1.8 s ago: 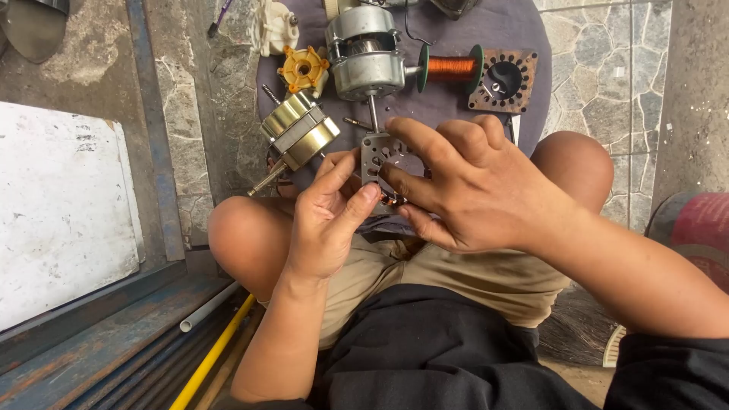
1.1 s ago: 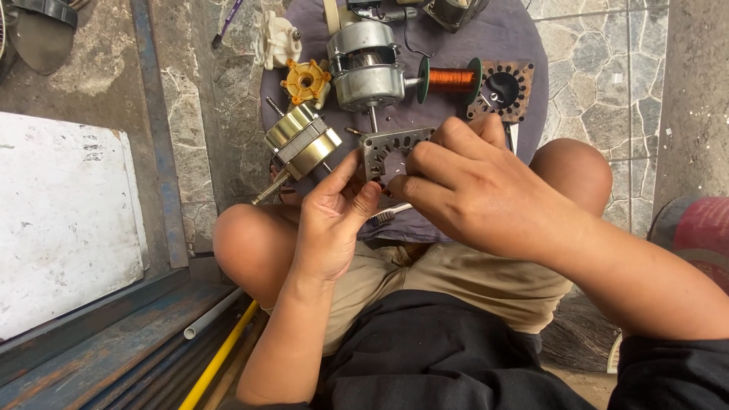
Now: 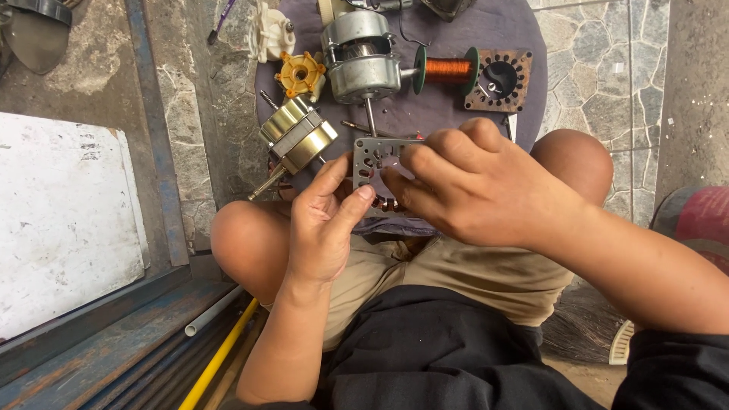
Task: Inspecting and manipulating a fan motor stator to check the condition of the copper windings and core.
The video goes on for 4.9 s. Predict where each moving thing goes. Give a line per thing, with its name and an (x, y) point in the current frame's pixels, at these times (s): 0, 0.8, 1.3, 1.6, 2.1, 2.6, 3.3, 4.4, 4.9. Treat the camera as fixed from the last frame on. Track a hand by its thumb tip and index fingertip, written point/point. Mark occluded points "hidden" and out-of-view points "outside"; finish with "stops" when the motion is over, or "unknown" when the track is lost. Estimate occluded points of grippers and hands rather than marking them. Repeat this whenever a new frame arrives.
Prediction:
square gray stator with copper windings: (390, 177) (398, 167) (405, 174) (402, 176) (389, 174) (401, 170) (405, 169) (413, 169) (415, 181)
left hand: (368, 188)/(365, 148) (369, 184)/(366, 141) (376, 190)/(374, 146) (382, 193)/(372, 146) (368, 186)/(364, 144) (372, 183)/(378, 148) (380, 188)/(380, 143) (392, 200)/(383, 150) (393, 207)/(392, 157)
right hand: (405, 183)/(391, 169) (405, 180)/(419, 171) (392, 162)/(393, 157) (390, 162)/(388, 159) (404, 203)/(388, 173) (401, 206)/(400, 181) (407, 167)/(410, 166) (395, 184)/(409, 188) (407, 157)/(413, 163)

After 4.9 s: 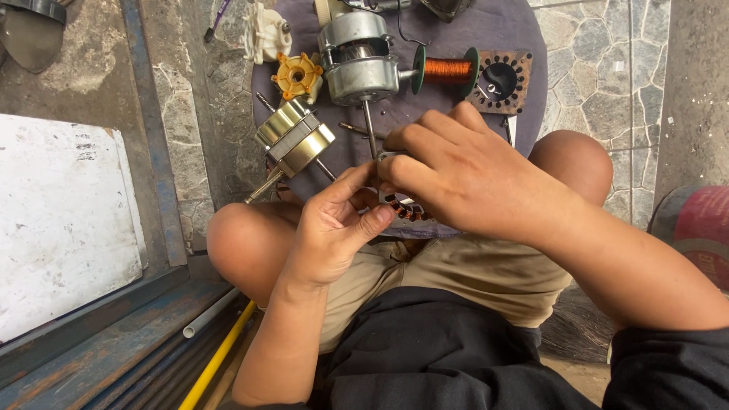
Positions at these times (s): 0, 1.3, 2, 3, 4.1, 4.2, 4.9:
square gray stator with copper windings: (411, 187) (405, 164) (410, 182) (409, 185) (399, 171) (401, 169) (410, 187)
left hand: (389, 212)/(388, 162) (380, 194)/(374, 153) (389, 208)/(389, 167) (389, 202)/(383, 159) (376, 191)/(376, 149) (376, 191)/(379, 152) (390, 211)/(389, 164)
right hand: (403, 163)/(408, 169) (420, 187)/(423, 187) (406, 157)/(395, 159) (400, 152)/(396, 160) (416, 178)/(422, 175) (409, 192)/(412, 184) (404, 171)/(396, 170)

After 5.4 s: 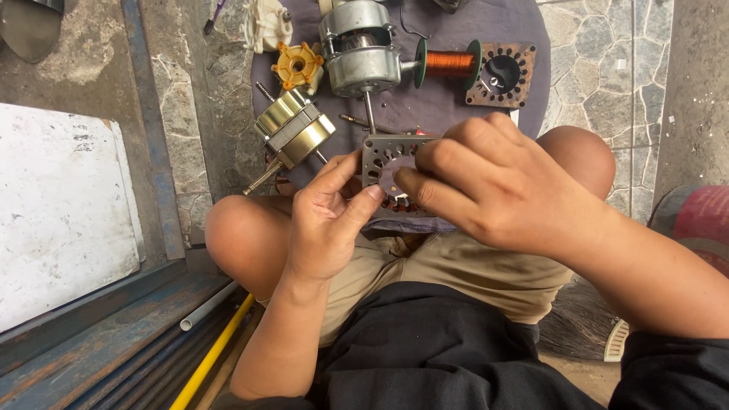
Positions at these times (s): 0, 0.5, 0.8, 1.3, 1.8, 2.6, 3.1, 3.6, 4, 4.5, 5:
square gray stator with copper windings: (399, 173) (404, 171) (406, 168) (408, 165) (413, 178) (397, 167) (402, 162) (405, 162) (411, 172) (412, 171) (415, 176)
left hand: (378, 188)/(377, 148) (376, 188)/(386, 160) (381, 184)/(384, 144) (383, 186)/(386, 142) (387, 194)/(391, 149) (375, 187)/(380, 151) (377, 184)/(373, 138) (379, 186)/(379, 137) (384, 190)/(384, 144) (385, 191)/(383, 145) (389, 192)/(395, 149)
right hand: (417, 175)/(411, 170) (421, 195)/(404, 172) (416, 183)/(408, 162) (405, 184)/(409, 185) (399, 157)/(403, 152) (419, 198)/(395, 167) (411, 163)/(407, 152) (394, 182)/(400, 174) (389, 165)/(390, 160) (396, 174)/(397, 166) (389, 157)/(399, 152)

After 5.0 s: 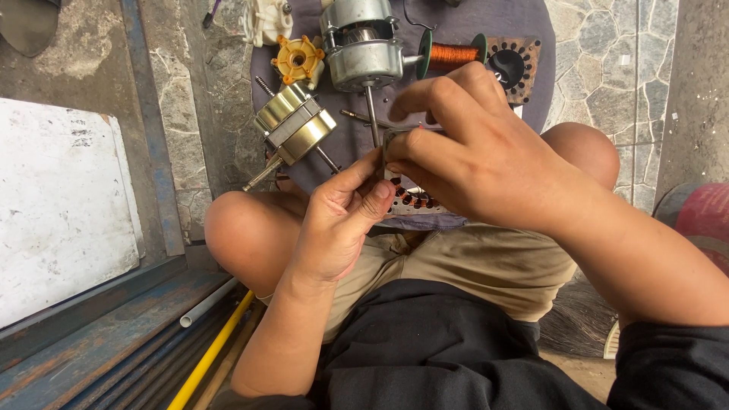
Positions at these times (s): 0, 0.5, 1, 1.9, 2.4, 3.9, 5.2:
square gray stator with copper windings: (416, 172) (410, 171) (398, 167) (402, 157) (412, 170) (415, 178) (401, 162)
left hand: (389, 189)/(395, 145) (389, 190)/(386, 149) (375, 184)/(376, 141) (374, 179)/(369, 137) (383, 191)/(387, 145) (388, 187)/(399, 150) (375, 180)/(376, 135)
right hand: (388, 153)/(399, 148) (388, 159)/(398, 152) (421, 201)/(395, 162) (423, 152)/(435, 155) (399, 149)/(399, 152) (388, 152)/(400, 147) (407, 194)/(400, 165)

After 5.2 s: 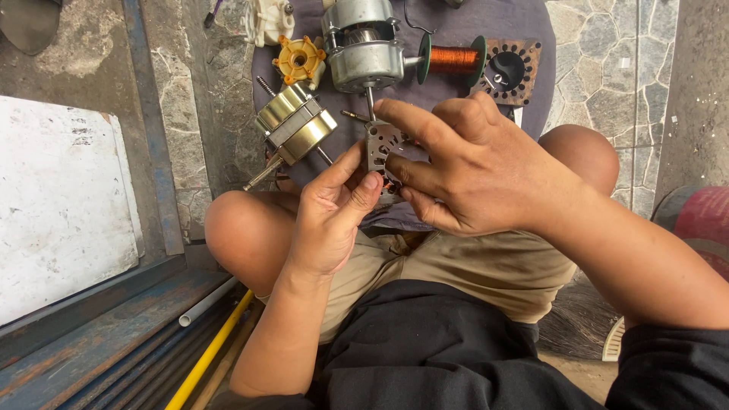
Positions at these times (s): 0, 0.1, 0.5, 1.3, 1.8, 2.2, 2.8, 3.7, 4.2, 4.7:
left hand: (376, 181)/(377, 136) (378, 182)/(379, 139) (378, 180)/(379, 133) (386, 188)/(383, 148) (371, 181)/(379, 152) (374, 183)/(375, 140) (380, 189)/(383, 142) (370, 180)/(370, 141) (378, 185)/(380, 141) (380, 179)/(383, 135)
right hand: (407, 195)/(400, 166) (416, 179)/(416, 151) (403, 188)/(420, 186) (403, 142)/(398, 143) (409, 196)/(391, 159) (411, 173)/(402, 152) (390, 165)/(395, 159) (417, 173)/(398, 162) (407, 170)/(409, 151) (402, 187)/(415, 184)

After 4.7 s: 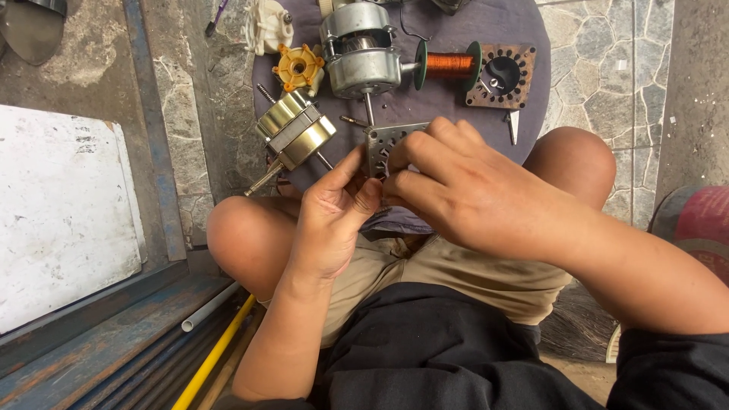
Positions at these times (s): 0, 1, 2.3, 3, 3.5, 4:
square gray stator with copper windings: (404, 163) (405, 177) (399, 167) (412, 180) stops
left hand: (377, 183)/(380, 140) (384, 189)/(379, 150) (371, 188)/(369, 142) (379, 195)/(381, 150) (380, 192)/(383, 152) (388, 199)/(389, 159)
right hand: (399, 190)/(412, 187) (406, 158)/(400, 151) (400, 192)/(407, 195) (396, 159)/(392, 157) (391, 164)/(387, 162) (386, 163)/(392, 164)

